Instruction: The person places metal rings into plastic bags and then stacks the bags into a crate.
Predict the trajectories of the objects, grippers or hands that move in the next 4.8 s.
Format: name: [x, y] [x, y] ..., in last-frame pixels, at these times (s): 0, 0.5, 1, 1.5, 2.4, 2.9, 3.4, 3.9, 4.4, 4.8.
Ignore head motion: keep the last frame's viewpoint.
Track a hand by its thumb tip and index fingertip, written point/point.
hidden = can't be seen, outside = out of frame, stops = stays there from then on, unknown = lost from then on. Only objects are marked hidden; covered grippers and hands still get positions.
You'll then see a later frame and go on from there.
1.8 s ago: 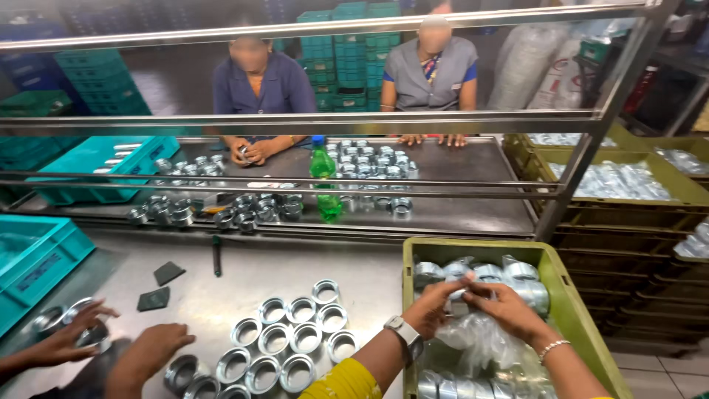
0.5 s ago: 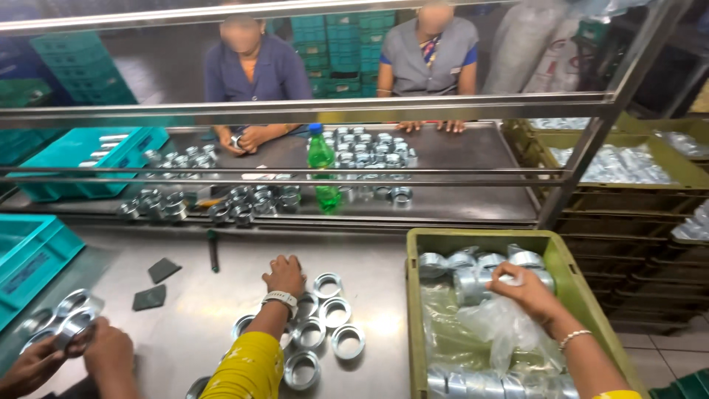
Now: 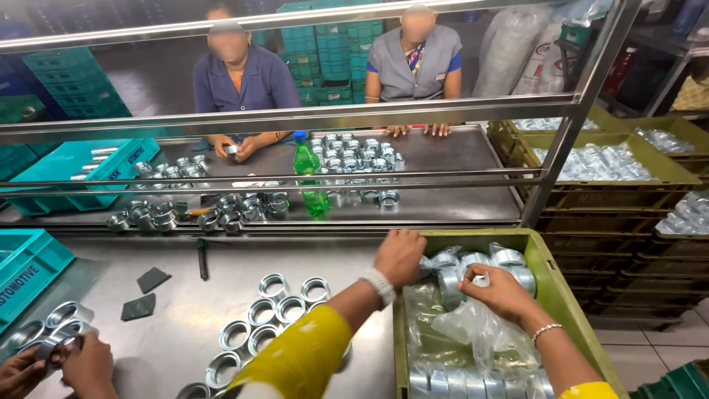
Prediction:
bunch of clear plastic bags: [479, 330] [475, 331] [474, 322] [472, 327] [473, 294] [484, 272] [499, 282] [495, 278] [506, 262] [504, 270]
shiny threaded metal ring: [424, 266] [437, 269] [443, 277] [441, 287] [406, 278] [223, 278] [222, 298] [221, 324] stops
left hand: [415, 253]/[423, 245] [424, 275]/[412, 268] [435, 261]/[451, 261] [439, 267]/[454, 264] [418, 276]/[425, 254] [243, 282]/[221, 263] [233, 297]/[218, 282] [273, 271]/[267, 263] [460, 283]/[430, 257] [451, 276]/[432, 256]
right hand: [458, 287]/[472, 291] [456, 285]/[469, 291] [462, 268]/[450, 275] [454, 279]/[445, 280] [469, 266]/[475, 272] [495, 255]/[498, 258] [508, 264]/[517, 266] [507, 260]/[516, 261] [522, 244]/[528, 246] [517, 244]/[512, 238]

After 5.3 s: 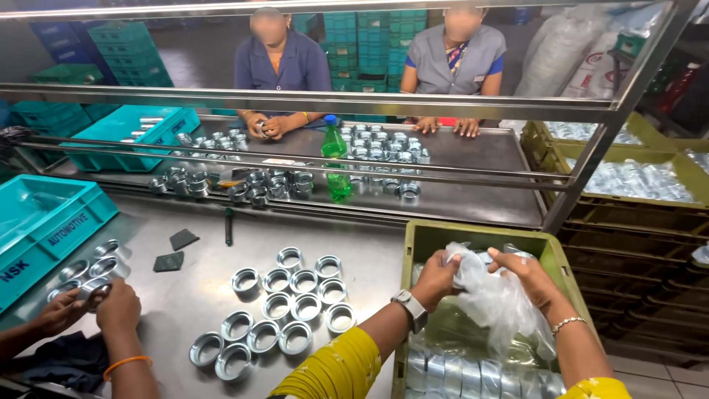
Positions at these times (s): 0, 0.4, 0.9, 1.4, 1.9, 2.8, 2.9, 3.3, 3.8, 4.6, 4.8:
bunch of clear plastic bags: [498, 301] [486, 318] [483, 321] [508, 318] [498, 322] [509, 318] [502, 303] [505, 296] [513, 305] [528, 350] [547, 368]
shiny threaded metal ring: [456, 260] [460, 272] [469, 270] [478, 276] [476, 274] [475, 280] [451, 258] [272, 251] [270, 267] [277, 265] [277, 265]
left hand: [460, 256]/[459, 257] [440, 239]/[466, 259] [461, 247]/[472, 255] [480, 278]/[482, 274] [467, 276]/[472, 270] [485, 269]/[481, 243] [457, 256]/[464, 232] [267, 248]/[269, 237] [264, 265]/[261, 258] [491, 305]/[497, 282] [498, 301]/[474, 276]
right hand: [496, 253]/[493, 271] [472, 275]/[473, 284] [470, 288]/[467, 275] [500, 282]/[503, 290] [487, 294]/[493, 288] [503, 283]/[506, 286] [508, 280]/[511, 285] [519, 279]/[520, 284] [521, 287]/[523, 291] [531, 321]/[538, 331] [566, 355]/[575, 349]

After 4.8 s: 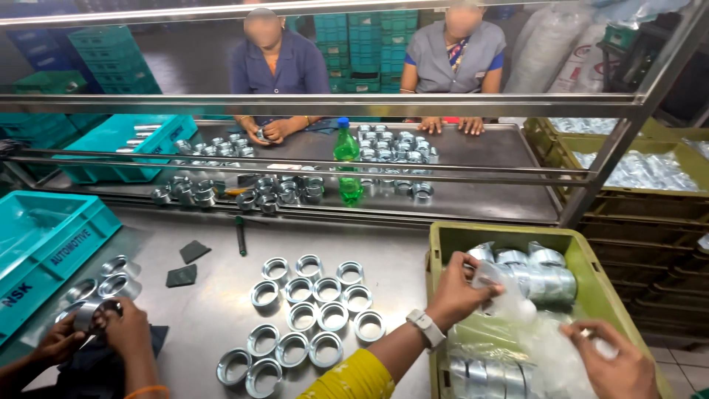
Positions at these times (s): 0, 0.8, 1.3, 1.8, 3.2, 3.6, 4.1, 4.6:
bunch of clear plastic bags: [551, 349] outside [600, 331] [484, 299] [509, 311] [510, 313] [508, 306] [518, 322]
left hand: [502, 288]/[477, 266] [488, 292]/[495, 270] [490, 295]/[502, 276] [499, 306]/[506, 289] [509, 321]/[504, 312] [509, 323]/[509, 314] [487, 317]/[504, 312] [498, 322]/[510, 319]
right hand: [568, 336]/[576, 329] outside/[559, 372] [628, 355]/[600, 324] [496, 323]/[512, 299] [511, 350]/[496, 292] [535, 350]/[501, 307] [517, 332]/[509, 327] [528, 352]/[530, 311]

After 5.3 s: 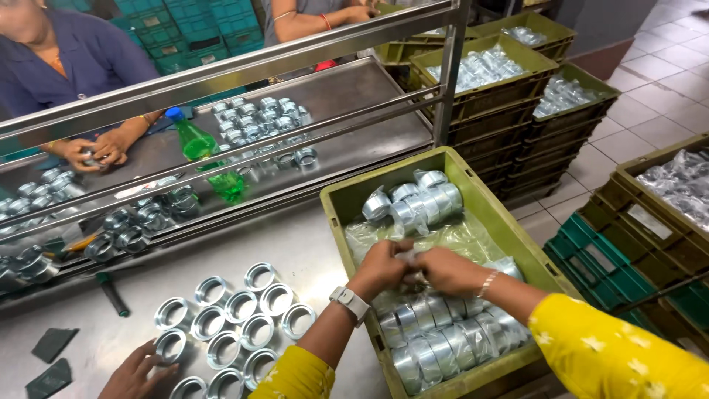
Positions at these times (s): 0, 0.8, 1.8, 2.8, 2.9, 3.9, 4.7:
bunch of clear plastic bags: [412, 262] [408, 260] [522, 258] hidden hidden hidden hidden
shiny threaded metal ring: hidden hidden hidden hidden hidden [387, 220] [367, 213]
small clear plastic bag: hidden hidden hidden hidden hidden [388, 222] [367, 211]
left hand: [411, 266]/[414, 246] [406, 263]/[414, 246] [481, 256]/[507, 219] [403, 228]/[412, 214] [401, 224]/[410, 208] [368, 221]/[365, 206] [350, 207]/[367, 205]
right hand: [431, 276]/[414, 275] [419, 286]/[411, 284] [528, 297]/[536, 216] outside outside [398, 227]/[388, 208] [371, 238]/[368, 212]

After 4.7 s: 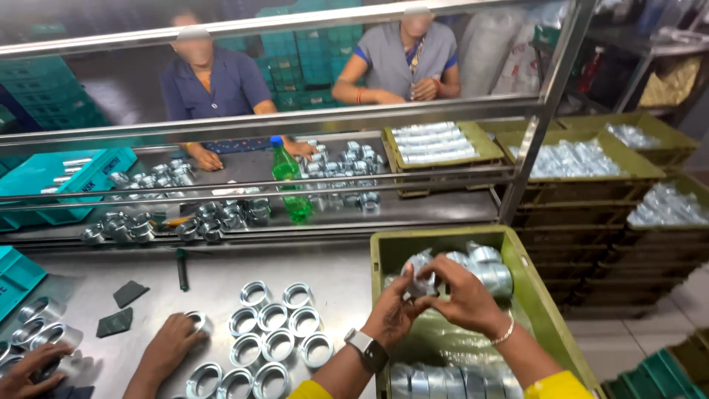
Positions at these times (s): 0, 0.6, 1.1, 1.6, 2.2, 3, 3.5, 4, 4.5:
shiny threaded metal ring: [421, 277] [431, 302] [428, 303] [423, 290] [341, 284] [332, 294] [328, 300] stops
small clear plastic bag: [422, 275] [433, 303] [431, 304] [457, 283] [438, 287] [394, 296] hidden hidden hidden
left hand: [406, 266]/[423, 269] [421, 276]/[437, 281] [431, 292]/[439, 285] [416, 297]/[438, 283] [356, 290]/[340, 266] [350, 306]/[351, 287] [377, 285]/[378, 268] [431, 301]/[441, 285] [433, 299]/[439, 284]
right hand: [419, 303]/[422, 277] [431, 278]/[438, 273] [427, 281]/[439, 277] [462, 264]/[471, 260] [517, 237]/[507, 237] [402, 238]/[405, 235] [545, 232]/[539, 235] [462, 287]/[476, 266] [484, 324]/[481, 313]

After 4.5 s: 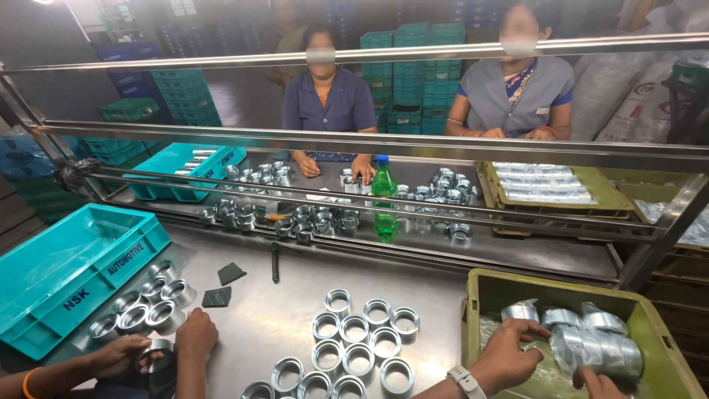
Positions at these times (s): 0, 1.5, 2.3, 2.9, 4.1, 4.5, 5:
shiny threaded metal ring: [566, 348] [568, 346] [557, 347] [537, 332] [396, 372] [382, 367] [374, 365]
small clear plastic bag: [566, 348] [566, 345] [553, 341] [530, 321] [592, 364] [572, 371] [591, 355]
left hand: [539, 354]/[546, 339] [546, 344]/[548, 331] [544, 327]/[549, 324] [530, 315]/[525, 312] [455, 366]/[452, 343] [436, 359]/[426, 332] [411, 343]/[401, 318]
right hand: [581, 395]/[578, 381] [563, 361]/[579, 330] [566, 333]/[570, 327] [539, 331]/[541, 336] [592, 331]/[595, 333] [585, 341]/[588, 346] [586, 343]/[617, 344]

